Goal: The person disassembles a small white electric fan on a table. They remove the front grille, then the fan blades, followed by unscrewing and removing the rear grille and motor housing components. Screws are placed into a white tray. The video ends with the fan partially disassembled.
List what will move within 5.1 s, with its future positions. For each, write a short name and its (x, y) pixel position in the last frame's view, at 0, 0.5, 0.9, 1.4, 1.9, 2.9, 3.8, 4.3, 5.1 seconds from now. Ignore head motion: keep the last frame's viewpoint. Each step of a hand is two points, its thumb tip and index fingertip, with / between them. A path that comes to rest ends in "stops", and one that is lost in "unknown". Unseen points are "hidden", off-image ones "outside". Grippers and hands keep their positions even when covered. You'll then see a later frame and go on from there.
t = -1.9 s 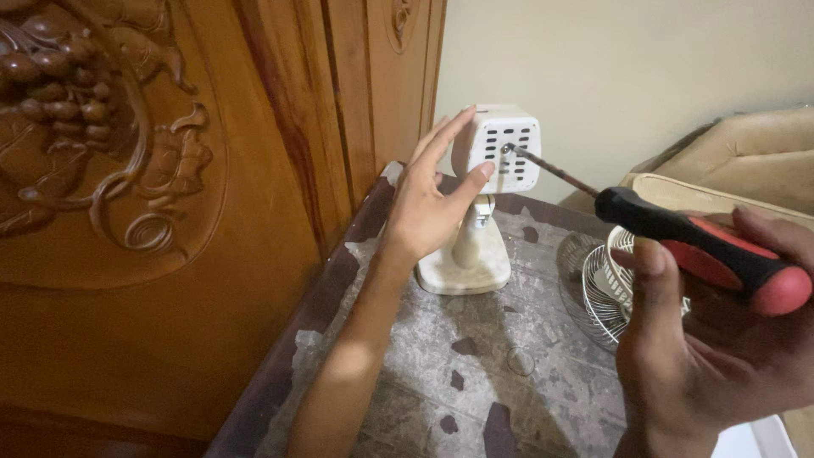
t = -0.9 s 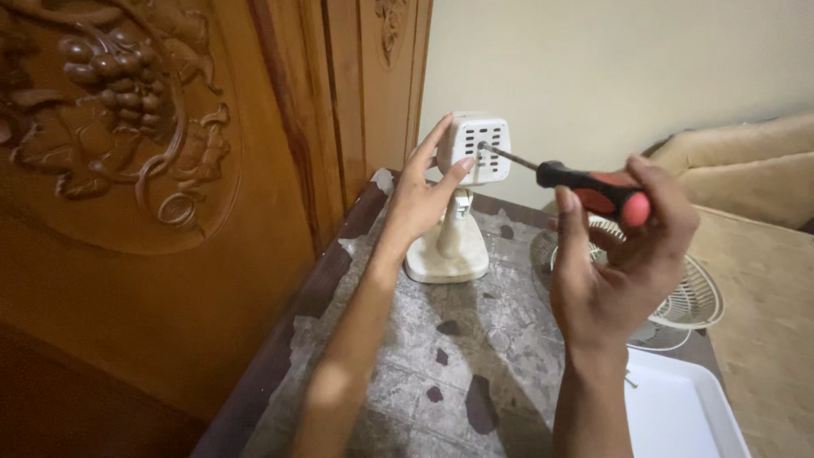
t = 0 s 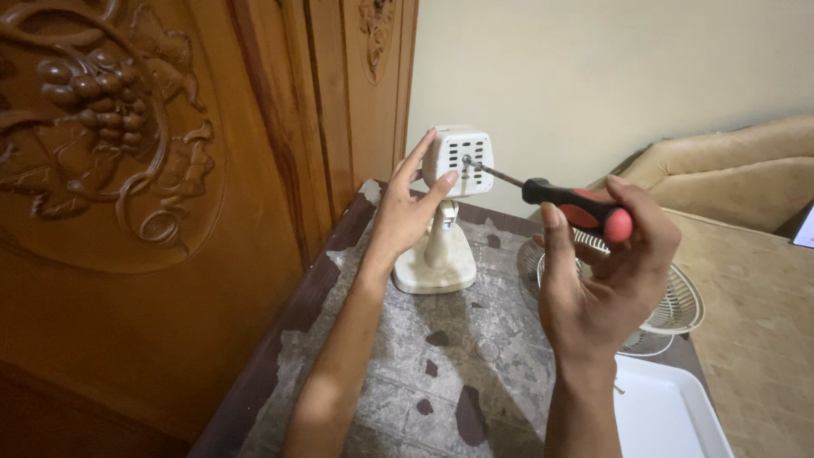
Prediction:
red and black screwdriver: (560, 200) (561, 202) (566, 200) (568, 200) (554, 215) (557, 212) (565, 215) (552, 214) (563, 216)
right hand: (549, 207)/(614, 189) (550, 210)/(616, 192) (560, 210)/(631, 189) (565, 210)/(631, 192) (540, 217)/(608, 222) (577, 206)/(606, 211) (586, 225)/(623, 208) (563, 220)/(617, 204) (587, 206)/(619, 198)

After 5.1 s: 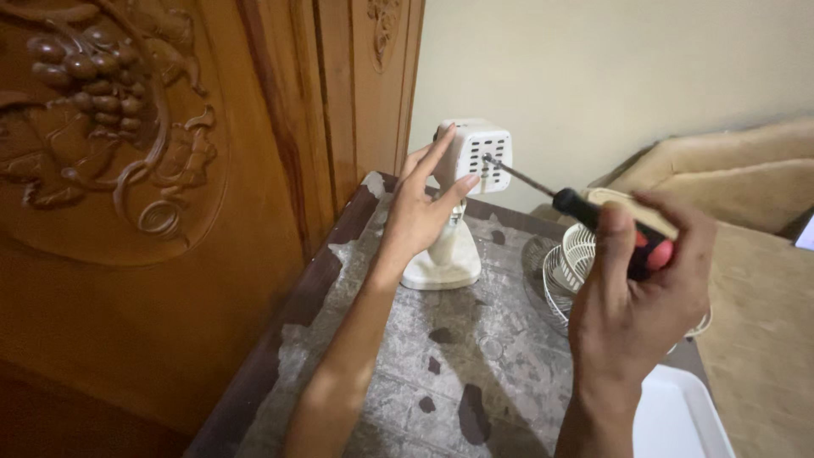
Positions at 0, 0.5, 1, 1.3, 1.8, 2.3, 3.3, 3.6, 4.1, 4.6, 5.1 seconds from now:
red and black screwdriver: (588, 214) (566, 215) (578, 215) (582, 212) (578, 217) (582, 217) (593, 213) (579, 217) (585, 215) (577, 223) (583, 216)
right hand: (615, 204)/(651, 196) (587, 209)/(616, 196) (606, 206)/(654, 196) (609, 215)/(654, 205) (605, 218)/(636, 210) (626, 217)/(648, 208) (617, 223)/(667, 201) (603, 232)/(637, 212) (600, 231)/(660, 200) (599, 215)/(659, 188) (606, 220)/(651, 199)

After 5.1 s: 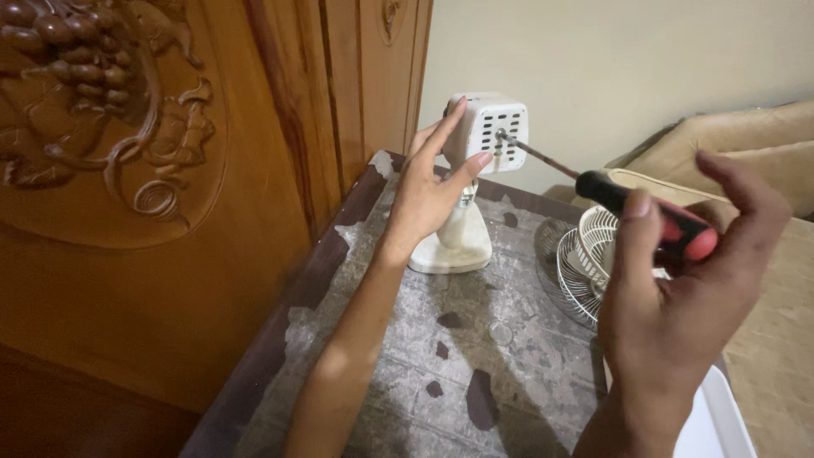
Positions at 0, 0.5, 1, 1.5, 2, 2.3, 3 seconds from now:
right hand: (639, 201)/(695, 176) (640, 211)/(729, 176) (664, 202)/(700, 195) (646, 202)/(691, 176) (651, 207)/(718, 175) (636, 213)/(712, 164) (635, 213)/(717, 167)

